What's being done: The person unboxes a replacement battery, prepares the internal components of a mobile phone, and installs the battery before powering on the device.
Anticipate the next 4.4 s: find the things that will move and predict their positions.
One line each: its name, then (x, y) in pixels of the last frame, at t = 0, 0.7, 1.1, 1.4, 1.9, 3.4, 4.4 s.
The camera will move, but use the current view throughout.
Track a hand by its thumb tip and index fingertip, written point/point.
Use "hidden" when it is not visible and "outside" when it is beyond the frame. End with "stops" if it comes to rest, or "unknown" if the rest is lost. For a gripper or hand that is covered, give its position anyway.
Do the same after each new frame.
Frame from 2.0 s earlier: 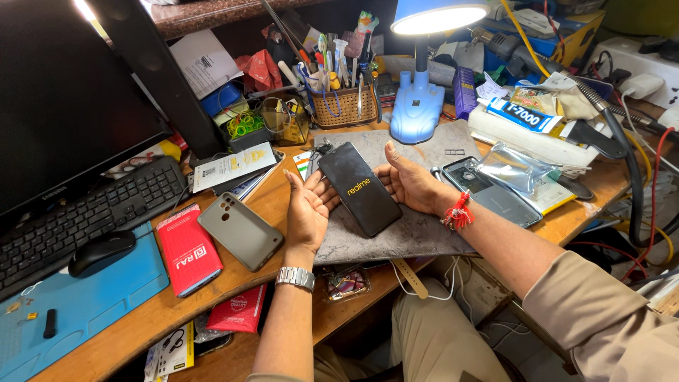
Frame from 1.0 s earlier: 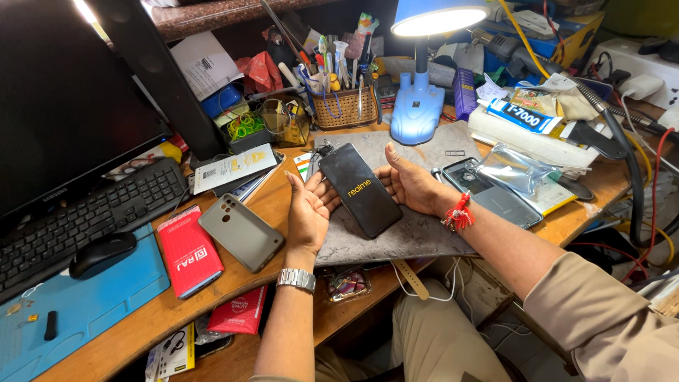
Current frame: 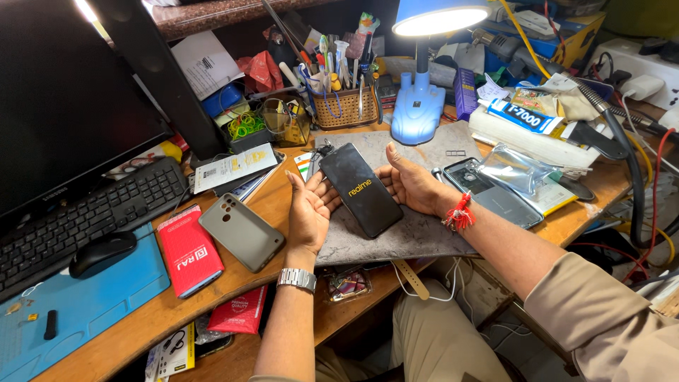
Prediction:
left hand: (287, 173)/(335, 163) (287, 173)/(334, 164) (286, 174)/(334, 164) (287, 173)/(334, 164) (286, 173)/(335, 163) (342, 185)/(334, 166) (343, 185)/(334, 166)
right hand: (393, 144)/(366, 182) (393, 144)/(365, 182) (392, 144)/(366, 182) (392, 144)/(365, 182) (392, 145)/(365, 182) (379, 160)/(371, 160) (336, 196)/(336, 155)

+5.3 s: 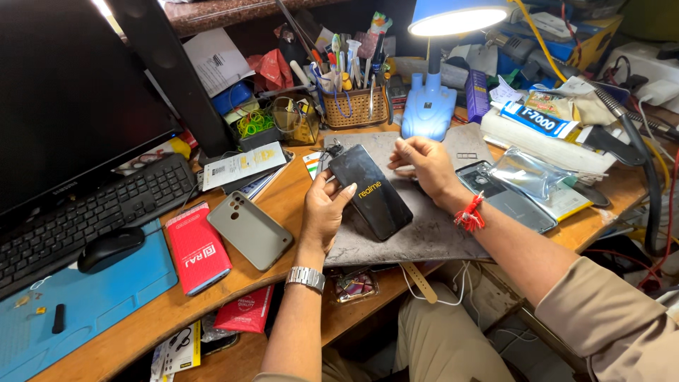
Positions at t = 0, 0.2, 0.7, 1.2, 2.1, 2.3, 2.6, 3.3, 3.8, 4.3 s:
right hand: (400, 142)/(397, 153) (392, 153)/(376, 167) (399, 149)/(371, 176) (390, 164)/(374, 170) (386, 168)/(375, 174) stops

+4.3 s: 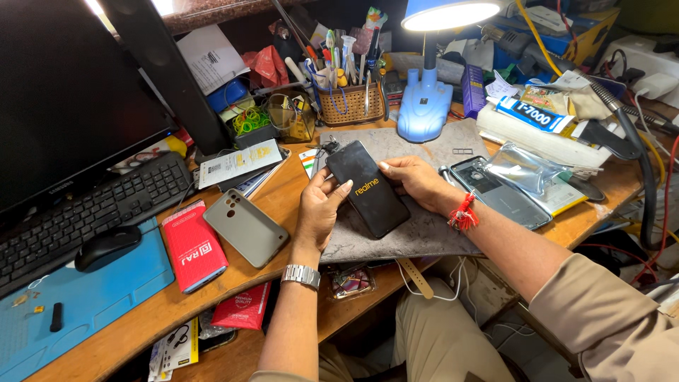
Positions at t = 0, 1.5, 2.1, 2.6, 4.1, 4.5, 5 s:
right hand: (382, 165)/(371, 172) (383, 165)/(371, 173) (382, 165)/(370, 173) (382, 165)/(370, 174) (383, 165)/(372, 174) (383, 165)/(372, 175) (384, 197)/(364, 171)

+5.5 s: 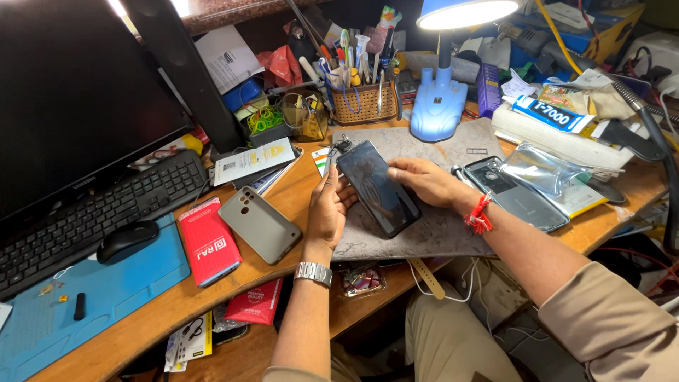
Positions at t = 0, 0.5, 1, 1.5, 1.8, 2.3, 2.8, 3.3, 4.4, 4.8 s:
left hand: (331, 168)/(351, 164) (341, 173)/(353, 163) (344, 174)/(352, 160) stops
right hand: (391, 177)/(379, 174) (396, 166)/(383, 172) (404, 222)/(376, 167) (397, 160)/(382, 171) (392, 177)/(380, 170) (390, 195)/(380, 169) (398, 153)/(387, 171) (396, 171)/(388, 142) (396, 182)/(378, 173) (393, 183)/(377, 173)

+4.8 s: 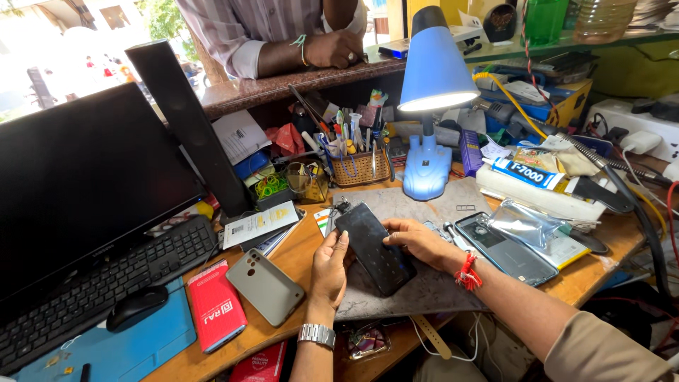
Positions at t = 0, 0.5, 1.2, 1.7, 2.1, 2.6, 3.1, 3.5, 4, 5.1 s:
black realme smartphone: (376, 249) (376, 249) (334, 278) (307, 248) (326, 241) (363, 236) (366, 241) (362, 230) (360, 235) (356, 237)
left hand: (344, 234)/(354, 224) (346, 234)/(355, 223) (304, 261)/(312, 255) (274, 237)/(282, 226) (295, 227)/(303, 217) (337, 218)/(345, 211) (339, 230)/(344, 220) (336, 236)/(352, 233) (342, 241)/(355, 239) (341, 243)/(353, 238)
right hand: (388, 241)/(372, 233) (389, 237)/(375, 233) (345, 250)/(339, 254) (321, 234)/(310, 231) (339, 227)/(328, 225) (381, 215)/(367, 221) (380, 221)/(367, 228) (379, 213)/(366, 217) (378, 218)/(362, 221) (372, 252)/(356, 225)

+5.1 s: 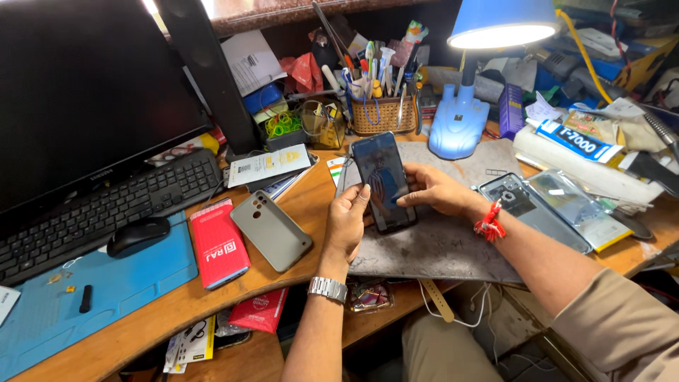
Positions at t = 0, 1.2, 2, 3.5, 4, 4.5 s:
right hand: (400, 201)/(385, 170) (410, 186)/(405, 176) (404, 225)/(396, 156) (402, 174)/(403, 180) (394, 211)/(396, 178) (417, 152)/(413, 183)

